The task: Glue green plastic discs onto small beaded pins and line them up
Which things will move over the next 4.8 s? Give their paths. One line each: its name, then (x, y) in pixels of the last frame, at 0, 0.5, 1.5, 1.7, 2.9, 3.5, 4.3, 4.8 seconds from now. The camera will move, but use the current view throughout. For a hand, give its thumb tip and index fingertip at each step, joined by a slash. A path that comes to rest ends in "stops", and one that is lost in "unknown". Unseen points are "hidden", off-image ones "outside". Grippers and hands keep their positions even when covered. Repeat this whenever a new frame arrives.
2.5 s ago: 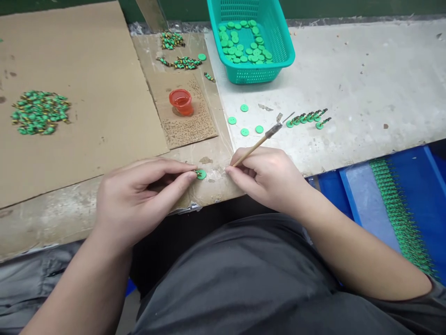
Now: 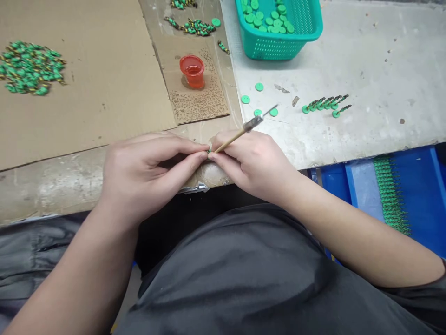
wooden glue stick with needle tip: (240, 133) (262, 124) (295, 162) (311, 173) hidden (400, 46) outside outside
green plastic disc: (210, 154) (211, 155) (220, 153) (279, 134) (322, 114) stops
green and gold beaded pin: (208, 152) (207, 153) (209, 136) (282, 127) (331, 110) stops
green plastic disc: (259, 87) (259, 87) (259, 87) (259, 87) hidden hidden (191, 137) (192, 138)
left hand: (204, 153)/(208, 154) (205, 153)/(208, 152) (225, 124)/(208, 140) (283, 121)/(271, 131) (252, 92)/(242, 87) (183, 137)/(191, 143) (184, 174)/(202, 162) unknown
right hand: (207, 154)/(201, 159) (218, 146)/(217, 156) (252, 170)/(249, 179) (276, 179)/(272, 182) unknown

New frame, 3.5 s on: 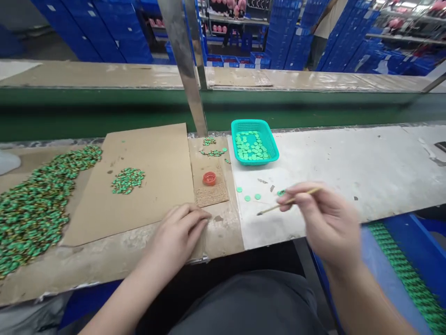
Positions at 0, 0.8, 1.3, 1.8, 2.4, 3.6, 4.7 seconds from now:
wooden glue stick with needle tip: (287, 202) (224, 160) (222, 162) (224, 176) (228, 211) (226, 213) (220, 157)
left hand: (202, 219)/(206, 221) (198, 247)/(212, 236) unknown
right hand: (291, 190)/(284, 196) (205, 169)/(211, 182) (207, 170)/(211, 183) (205, 183)/(208, 193) (208, 210)/(208, 222) (206, 212)/(208, 225) (207, 169)/(208, 178)

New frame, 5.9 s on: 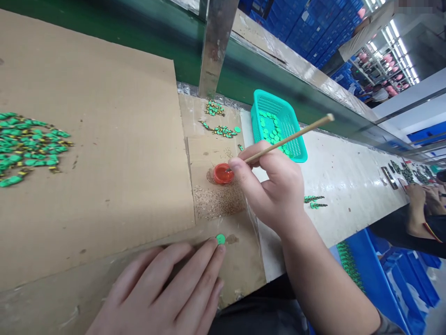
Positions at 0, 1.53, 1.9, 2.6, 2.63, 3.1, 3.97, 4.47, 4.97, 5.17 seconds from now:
wooden glue stick with needle tip: (277, 145) (297, 245) (294, 239) (292, 237) (292, 236) (294, 236) (293, 240) (289, 228) (336, 259) (316, 276)
green plastic disc: hidden (222, 237) (222, 237) (222, 237) (222, 237) (222, 237) (222, 236) (223, 237) (227, 241) (235, 245)
right hand: (232, 160)/(236, 178) (237, 241)/(238, 257) (234, 238)/(238, 252) (232, 238)/(236, 251) (232, 237)/(236, 251) (233, 239)/(236, 251) (228, 240)/(236, 253) (234, 238)/(231, 246) (280, 240)/(279, 245) (279, 247)/(269, 244)

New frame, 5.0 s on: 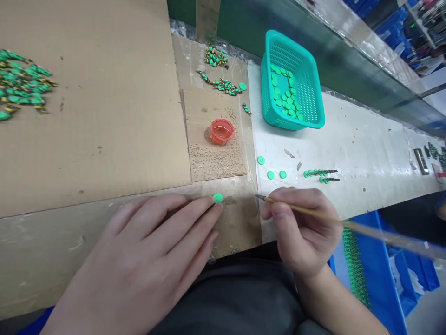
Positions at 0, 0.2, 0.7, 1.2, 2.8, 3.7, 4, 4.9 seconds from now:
wooden glue stick with needle tip: (338, 221) (311, 240) (265, 245) (274, 264) (286, 256) (349, 284) (350, 287) (291, 220)
green plastic disc: (217, 197) (219, 197) (225, 210) (219, 217) stops
green and gold beaded pin: hidden hidden hidden hidden hidden (293, 253) (291, 248) (206, 222)
left hand: (202, 237)/(225, 208) (210, 229)/(227, 206) (208, 228)/(226, 216) (202, 234)/(209, 224) outside unknown
right hand: (276, 202)/(273, 205) (275, 211)/(264, 206) (237, 220)/(225, 220) (248, 237)/(232, 236) (265, 245)/(254, 254) (297, 266)/(284, 262) (300, 253)/(288, 263) (291, 222)/(279, 185)

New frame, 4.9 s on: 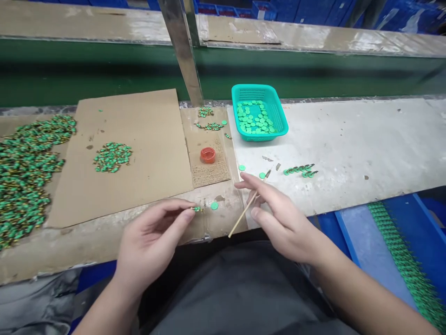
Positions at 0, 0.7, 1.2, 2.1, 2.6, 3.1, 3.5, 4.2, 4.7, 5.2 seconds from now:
wooden glue stick with needle tip: (249, 204) (250, 194) (253, 195) (244, 203) (251, 195) (257, 187) (250, 195) (239, 190) (227, 190) (245, 191)
green and gold beaded pin: (197, 209) (213, 205) (211, 204) hidden hidden hidden (217, 208) stops
left hand: (196, 209)/(191, 211) (210, 207)/(214, 207) (210, 206)/(211, 207) unknown
right hand: (252, 206)/(236, 181) (241, 200)/(241, 200) (239, 202)/(245, 214) (224, 212)/(234, 217) unknown

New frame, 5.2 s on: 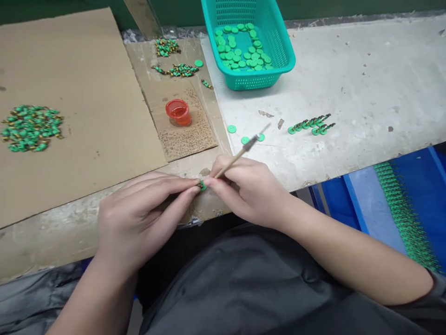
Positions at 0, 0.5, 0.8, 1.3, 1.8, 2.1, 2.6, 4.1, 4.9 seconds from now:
wooden glue stick with needle tip: (234, 159) (229, 171) (210, 184) (234, 169) (227, 180) (196, 196) (281, 170) (433, 156) (313, 139)
green plastic disc: (203, 186) (195, 185) (195, 187) (195, 190) (190, 186) (182, 198) hidden (372, 118) hidden
green and gold beaded pin: (201, 185) (197, 187) (195, 188) (191, 191) (176, 200) (161, 210) hidden (379, 110) hidden
green plastic disc: (261, 137) (261, 137) (261, 137) (261, 137) (261, 137) (261, 137) (261, 137) (251, 136) (202, 181)
left hand: (194, 190)/(197, 190) (195, 190)/(198, 191) (192, 191)/(198, 193) (192, 189)/(195, 191) (195, 191)/(199, 193) (188, 191)/(194, 194) (173, 195)/(174, 200) (254, 133)/(250, 133) (192, 182)/(201, 177)
right hand: (202, 177)/(205, 193) (195, 187)/(196, 197) (194, 188)/(194, 201) (201, 183)/(205, 199) (195, 188)/(200, 200) (195, 187)/(190, 201) (246, 183)/(247, 200) (398, 145)/(403, 160) (282, 133)/(282, 143)

